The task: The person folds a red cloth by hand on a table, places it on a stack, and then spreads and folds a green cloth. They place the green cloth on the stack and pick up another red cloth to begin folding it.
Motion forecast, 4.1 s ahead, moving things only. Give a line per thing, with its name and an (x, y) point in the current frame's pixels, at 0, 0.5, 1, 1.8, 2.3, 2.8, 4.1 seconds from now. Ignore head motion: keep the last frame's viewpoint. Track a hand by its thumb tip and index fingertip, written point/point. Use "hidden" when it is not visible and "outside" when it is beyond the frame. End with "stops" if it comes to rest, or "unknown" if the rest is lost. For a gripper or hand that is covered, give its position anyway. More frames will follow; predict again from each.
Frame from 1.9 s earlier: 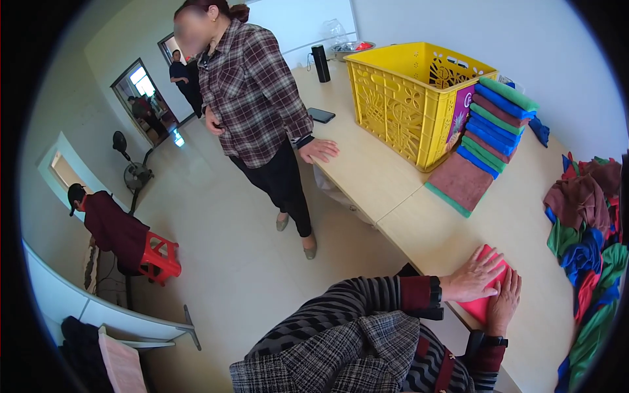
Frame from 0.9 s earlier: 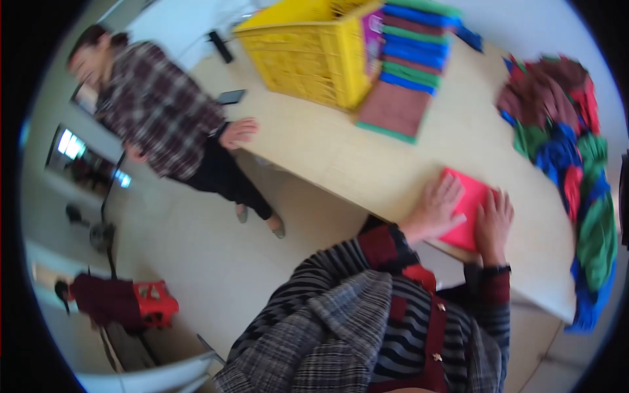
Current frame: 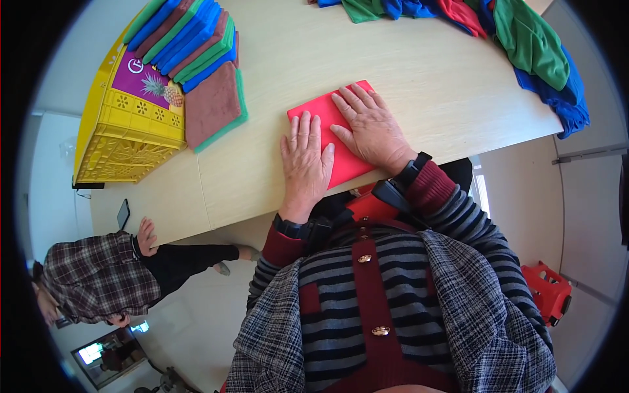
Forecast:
left hand: (331, 147)/(313, 117) (337, 156)/(315, 129) (331, 151)/(312, 125) (338, 138)/(315, 112) (341, 154)/(314, 130) (341, 145)/(310, 119) (345, 162)/(330, 153)
right hand: (334, 127)/(338, 94) (348, 125)/(349, 95) (321, 137)/(314, 106) (368, 120)/(365, 94) (367, 130)/(354, 117) (332, 138)/(318, 117) (349, 125)/(336, 98)

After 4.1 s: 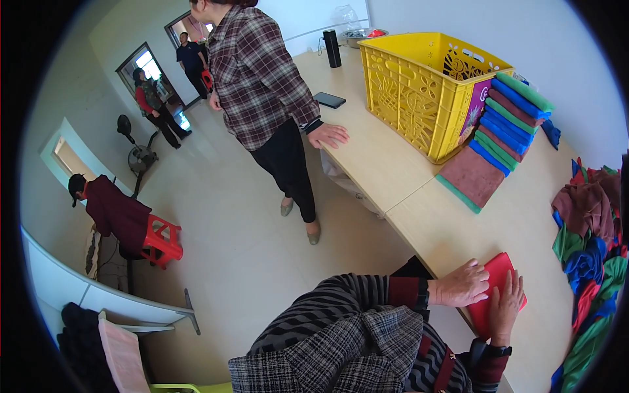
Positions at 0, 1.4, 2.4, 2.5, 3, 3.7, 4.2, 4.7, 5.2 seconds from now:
left hand: (478, 302)/(480, 289) (486, 298)/(499, 268) (491, 292)/(500, 265) (493, 289)/(501, 262) (501, 302)/(511, 274) (496, 294)/(505, 266) (477, 313)/(496, 288) (463, 271)/(476, 261) (470, 287)/(485, 265)

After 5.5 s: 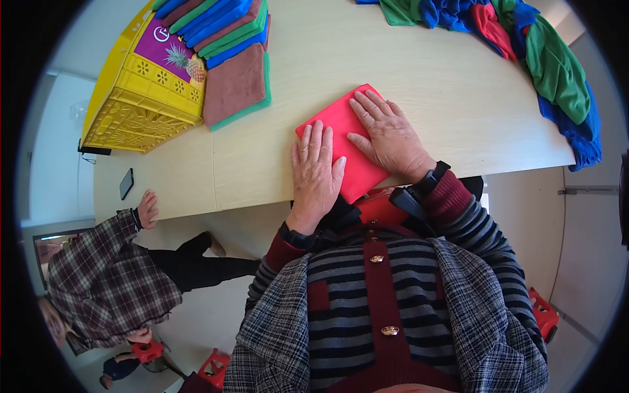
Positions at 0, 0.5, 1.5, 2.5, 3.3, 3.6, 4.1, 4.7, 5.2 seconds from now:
folded red cloth: (350, 141) (335, 137) (350, 140) (351, 137) (361, 136) (357, 138) (351, 137) (352, 137) (359, 137)
left hand: (341, 158)/(327, 126) (330, 162)/(311, 129) (339, 155)/(322, 125) (341, 146)/(331, 115) (332, 160)/(323, 130) stops
right hand: (351, 135)/(354, 99) (340, 127)/(344, 90) (366, 133)/(373, 100) (352, 134)/(362, 98) (327, 149)/(331, 114) (340, 145)/(343, 111) (359, 137)/(366, 105) (367, 141)/(372, 108) (340, 158)/(339, 123)

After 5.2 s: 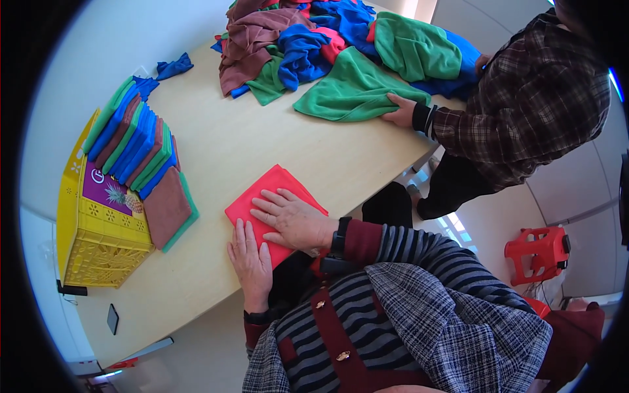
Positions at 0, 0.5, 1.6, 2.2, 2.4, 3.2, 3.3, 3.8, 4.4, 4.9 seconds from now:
folded red cloth: (274, 213) (269, 216) (276, 213) (270, 217) (271, 218) (273, 212) (271, 213) (270, 214) (275, 208) (284, 205)
left hand: (264, 245)/(247, 224) (263, 247)/(247, 225) (266, 245)/(249, 223) (269, 244)/(250, 223) (269, 245)/(251, 225) (265, 246)/(247, 226) (264, 246)/(246, 227) (262, 247)/(247, 226) (281, 251)/(267, 231) (278, 216)/(272, 196)
right hand: (267, 238)/(254, 210) (278, 223)/(269, 194) (265, 232)/(256, 201) (284, 217)/(273, 190) (290, 212)/(282, 185) (293, 218)/(285, 197) (291, 219)/(284, 198) (292, 219)/(286, 200) (302, 197)/(295, 186) (280, 219)/(279, 188)

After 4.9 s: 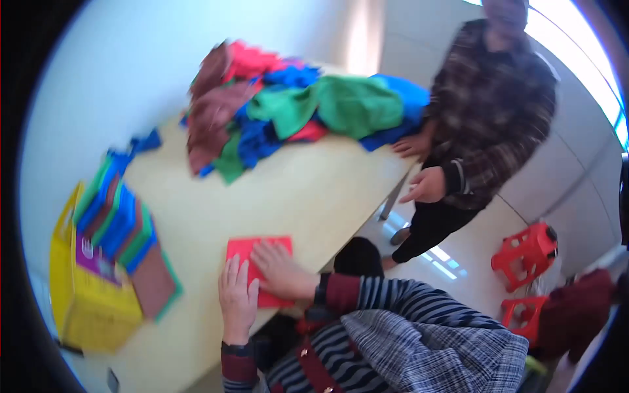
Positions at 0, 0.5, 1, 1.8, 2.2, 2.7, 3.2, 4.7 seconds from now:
left hand: (255, 281)/(247, 264) (259, 260)/(245, 240) (256, 271)/(239, 252) (256, 268)/(243, 250) (259, 264)/(243, 246) (258, 262)/(239, 245) (263, 272)/(246, 256) (268, 300)/(262, 283)
right hand: (258, 283)/(254, 256) (262, 274)/(252, 244) (263, 263)/(256, 238) (262, 271)/(253, 248) (263, 270)/(256, 243) (267, 255)/(263, 230) (261, 266)/(254, 243) (266, 260)/(257, 238)

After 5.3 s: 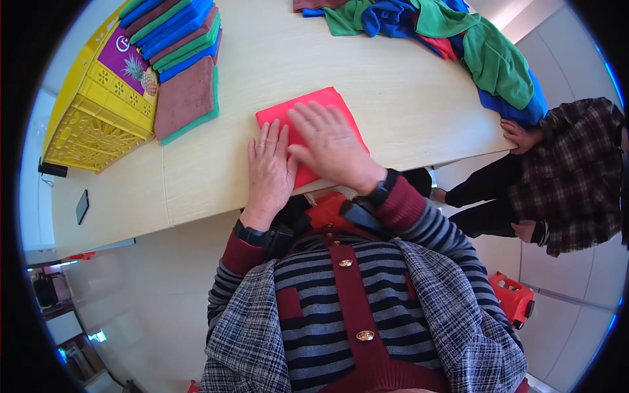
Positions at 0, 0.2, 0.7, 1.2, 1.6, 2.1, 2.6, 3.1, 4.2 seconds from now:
folded red cloth: (310, 136) (313, 134) (298, 142) (251, 210) (195, 164) (185, 88) stops
green cloth: (442, 20) (442, 20) (442, 20) (442, 20) (442, 20) (442, 20) (442, 20) (437, 12) (434, 98)
left hand: (292, 154)/(284, 127) (294, 156)/(282, 127) (284, 164)/(270, 137) (243, 220)/(250, 205) (173, 166)/(181, 153) (173, 91)/(183, 86) (219, 138)/(231, 135) (268, 174)/(269, 174) (342, 136)/(345, 100)
right hand: (299, 145)/(303, 112) (286, 151)/(288, 115) (308, 130)/(315, 98) (260, 196)/(247, 160) (335, 145)/(332, 126) (344, 143)/(342, 128) (362, 120)/(360, 115) (421, 34)/(429, 37) (435, 142)/(434, 138)

